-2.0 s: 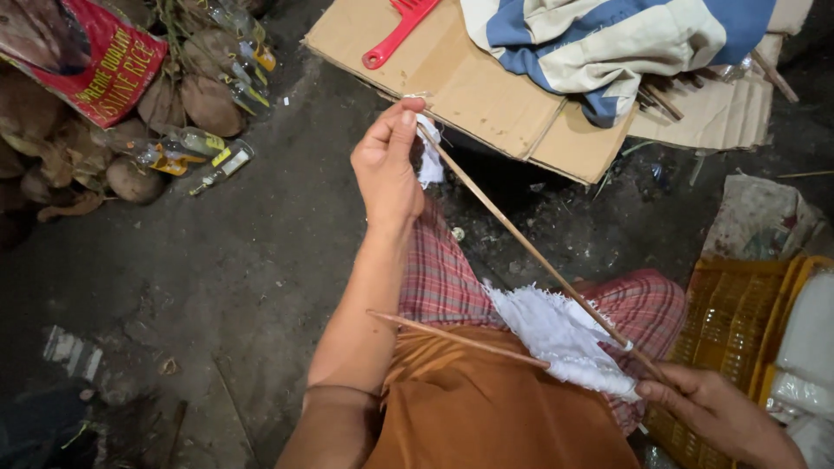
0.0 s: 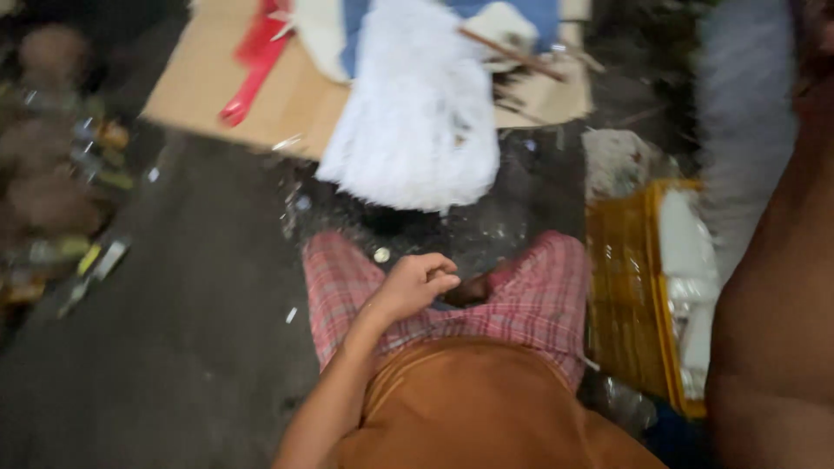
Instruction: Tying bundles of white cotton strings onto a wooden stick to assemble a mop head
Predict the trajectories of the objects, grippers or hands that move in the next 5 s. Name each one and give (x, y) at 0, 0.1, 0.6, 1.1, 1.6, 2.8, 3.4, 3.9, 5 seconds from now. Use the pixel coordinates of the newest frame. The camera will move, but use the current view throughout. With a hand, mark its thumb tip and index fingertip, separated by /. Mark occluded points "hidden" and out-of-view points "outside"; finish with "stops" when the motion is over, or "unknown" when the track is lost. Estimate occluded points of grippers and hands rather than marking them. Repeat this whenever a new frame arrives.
long thin wooden stick: hidden hidden (635, 226) (518, 227) (483, 216) (476, 214) (463, 219) (468, 221) (457, 222)
small bundle of white strings: hidden hidden (631, 309) (553, 226) (540, 229) (515, 220) stops
left hand: (456, 281)/(457, 275) (482, 279)/(484, 269) (583, 217)/(608, 187) (521, 234)/(506, 232) (544, 214)/(506, 226) (519, 206)/(482, 223) (518, 211)/(481, 226) (516, 213)/(480, 227) (523, 217)/(471, 228)

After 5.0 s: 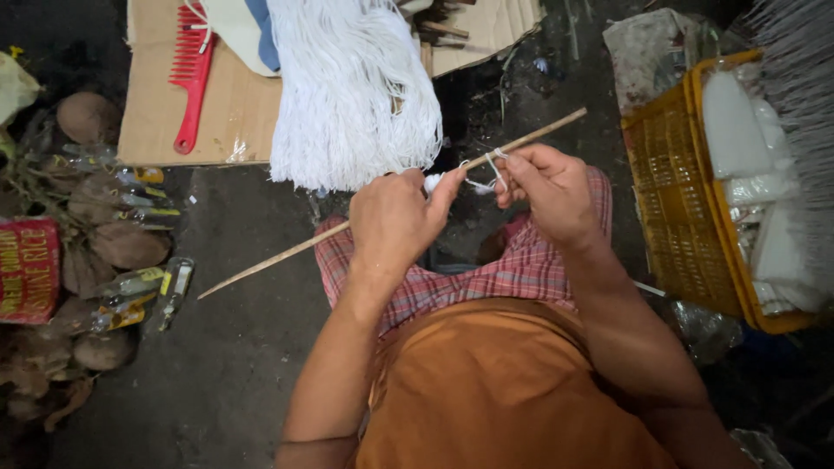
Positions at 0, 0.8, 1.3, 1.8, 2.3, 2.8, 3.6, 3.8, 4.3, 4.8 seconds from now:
long thin wooden stick: (394, 202) (394, 206) (409, 208) (383, 207) (412, 155) (435, 165) (502, 142) (516, 138) (509, 143) (513, 146)
small bundle of white strings: (463, 180) (468, 180) (482, 199) (485, 186) (479, 148) (473, 168) (456, 179) (471, 188) (459, 185) (465, 182)
left hand: (459, 180)/(418, 202) (463, 183)/(422, 208) (467, 187)/(433, 209) (442, 180)/(441, 170) (439, 137)/(441, 141) (471, 147)/(467, 148) (443, 171)/(427, 189) (449, 168)/(430, 191) (449, 169)/(427, 196) (458, 171)/(431, 197)
right hand: (513, 158)/(502, 162) (530, 169)/(517, 174) (562, 172)/(557, 178) (547, 177)/(539, 192) (522, 175)/(518, 185) (478, 136)/(471, 143) (478, 168)/(474, 162) (484, 161)/(485, 154) (474, 174)/(471, 169) (469, 180)/(477, 174)

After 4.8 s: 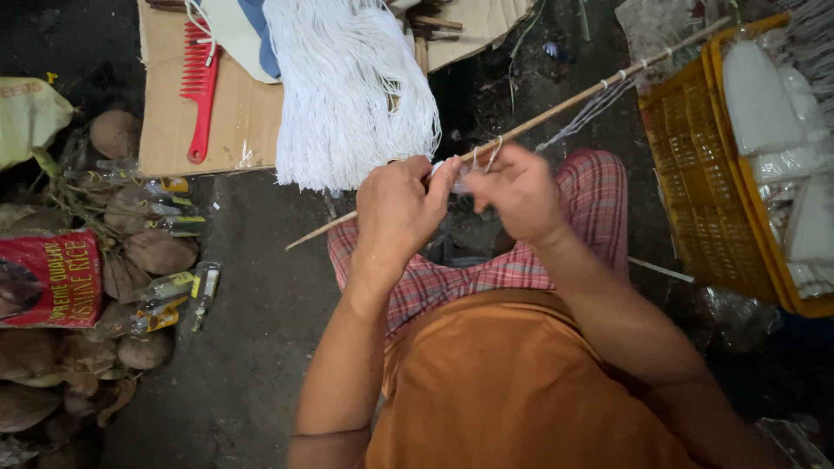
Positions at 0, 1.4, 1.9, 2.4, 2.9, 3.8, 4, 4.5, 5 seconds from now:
long thin wooden stick: (508, 134) (503, 141) (496, 138) (507, 140) (521, 137) (481, 130) (483, 124) (481, 115) (469, 119)
small bundle of white strings: (464, 173) (468, 177) (467, 172) (476, 176) (482, 186) (502, 178) (509, 159) (499, 135) (515, 131)
left hand: (453, 163)/(430, 190) (459, 169)/(424, 191) (459, 166)/(420, 187) (463, 168)/(424, 189) (471, 168)/(428, 191) (458, 152)/(415, 176) (460, 145)/(417, 170) (457, 137)/(416, 162) (452, 137)/(410, 164)
right hand: (470, 171)/(477, 165) (483, 163)/(482, 161) (507, 145)/(502, 146) (524, 149)/(518, 150) (554, 150)/(546, 156) (557, 172)/(553, 181) (552, 170)/(550, 181) (564, 144)/(567, 141) (540, 157)/(543, 160)

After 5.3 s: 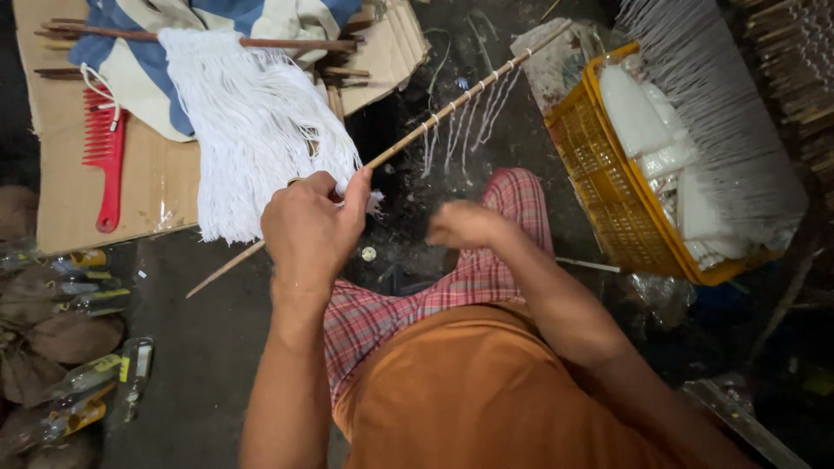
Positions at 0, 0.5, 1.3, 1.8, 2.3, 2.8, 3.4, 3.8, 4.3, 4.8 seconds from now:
long thin wooden stick: (384, 156) (444, 131) (443, 140) (439, 147) (443, 146) (445, 145) (442, 141) (443, 149) (451, 147) (452, 143)
small bundle of white strings: (424, 154) (394, 197) (390, 202) (392, 195) (391, 199) (393, 199) (397, 195) (397, 200) (411, 211) (422, 199)
left hand: (368, 174)/(338, 203) (376, 182)/(345, 212) (375, 189)/(353, 220) (377, 188)/(357, 220) (382, 190)/(358, 220) (381, 192)/(358, 220) (371, 193)/(354, 219) (376, 195)/(360, 219) (384, 191)/(361, 217) (378, 192)/(354, 216)
right hand: (433, 238)/(437, 237) (431, 136)/(425, 135) (401, 187)/(404, 189) (390, 202)/(395, 188) (406, 188)/(410, 183) (412, 178)/(412, 179) (431, 166)/(426, 166) (433, 173)/(430, 171) (468, 166)/(462, 172) (490, 148)/(486, 152)

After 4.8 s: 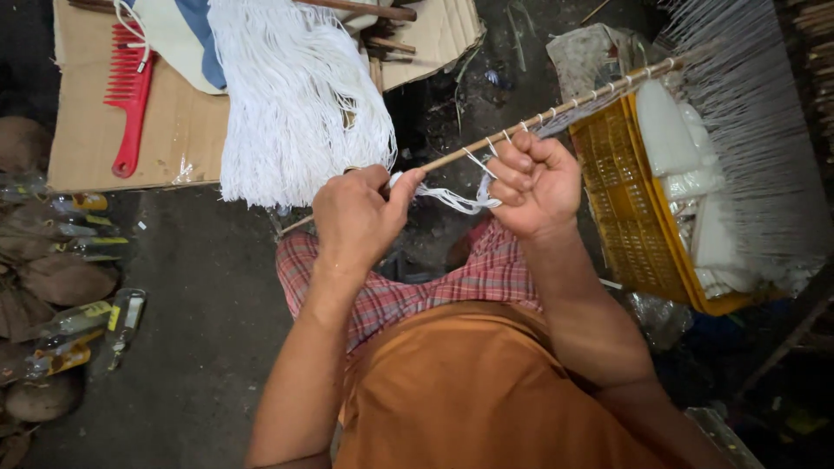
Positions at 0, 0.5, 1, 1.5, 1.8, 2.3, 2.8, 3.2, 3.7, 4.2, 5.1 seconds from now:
long thin wooden stick: (502, 135) (492, 113) (484, 119) (480, 127) (480, 128) (502, 121) (496, 127) (493, 136) (492, 130) (492, 131) (500, 129)
small bundle of white strings: (459, 189) (459, 186) (467, 146) (459, 159) (459, 156) (426, 185) (423, 183) (420, 191) (417, 192) (417, 189) (418, 178)
left hand: (418, 176)/(388, 196) (408, 162)/(377, 188) (408, 161)/(379, 186) (410, 167)/(383, 190) (413, 168)/(387, 189) (406, 175)/(374, 199) (414, 171)/(375, 203) (409, 180)/(381, 206) (401, 176)/(379, 204) (402, 173)/(381, 201) (412, 180)/(382, 204)
right hand: (535, 147)/(530, 150) (495, 187)/(492, 194) (479, 184)/(482, 174) (475, 161)/(476, 124) (480, 163)/(480, 139) (454, 147)/(449, 142) (449, 164)/(442, 157) (435, 175)/(436, 165) (434, 173)/(433, 170) (434, 177)/(431, 174) (422, 182)/(425, 174)

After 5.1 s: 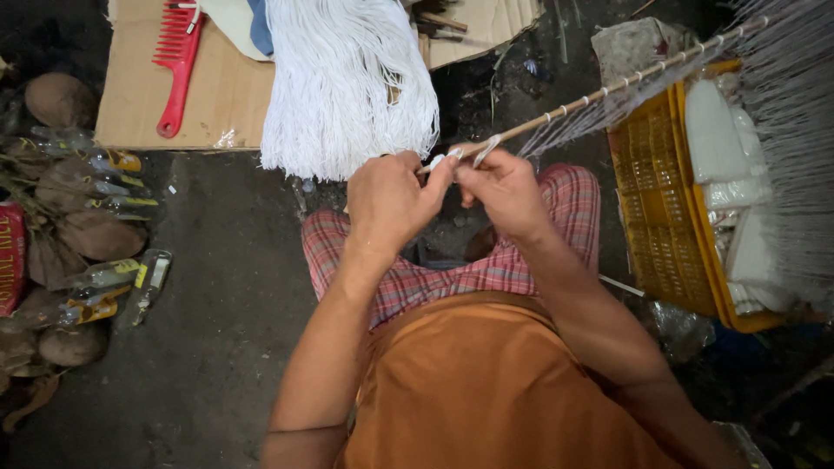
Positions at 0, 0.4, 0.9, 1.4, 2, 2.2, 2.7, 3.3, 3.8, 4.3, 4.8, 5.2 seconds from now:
long thin wooden stick: (550, 116) (551, 112) (554, 119) (549, 119) (553, 116) (551, 125) (560, 116) (559, 90) (568, 72) (588, 83) (617, 83) (619, 78)
small bundle of white strings: (456, 162) (459, 171) (458, 175) (458, 174) (463, 174) (464, 172) (473, 186) (486, 164) (526, 124) (454, 186) (472, 167) (476, 175)
left hand: (453, 162)/(418, 185) (445, 163)/(419, 185) (451, 163)/(417, 186) (435, 169)/(413, 184) (443, 166)/(413, 183) (447, 169)/(418, 184) (443, 169)/(410, 186) (431, 150)/(401, 169) (448, 128)/(418, 145) (451, 152)/(447, 146) (452, 166)/(471, 136) (451, 164)/(470, 142)
right hand: (459, 166)/(463, 158) (475, 155)/(470, 157) (464, 173)/(463, 166) (502, 149)/(495, 154) (515, 144)/(512, 148) (519, 162)/(511, 164) (543, 153)/(535, 151) (521, 181)/(519, 191) (510, 179)/(506, 184) (473, 138)/(470, 138) (478, 166)/(481, 141) (502, 156)/(496, 149)

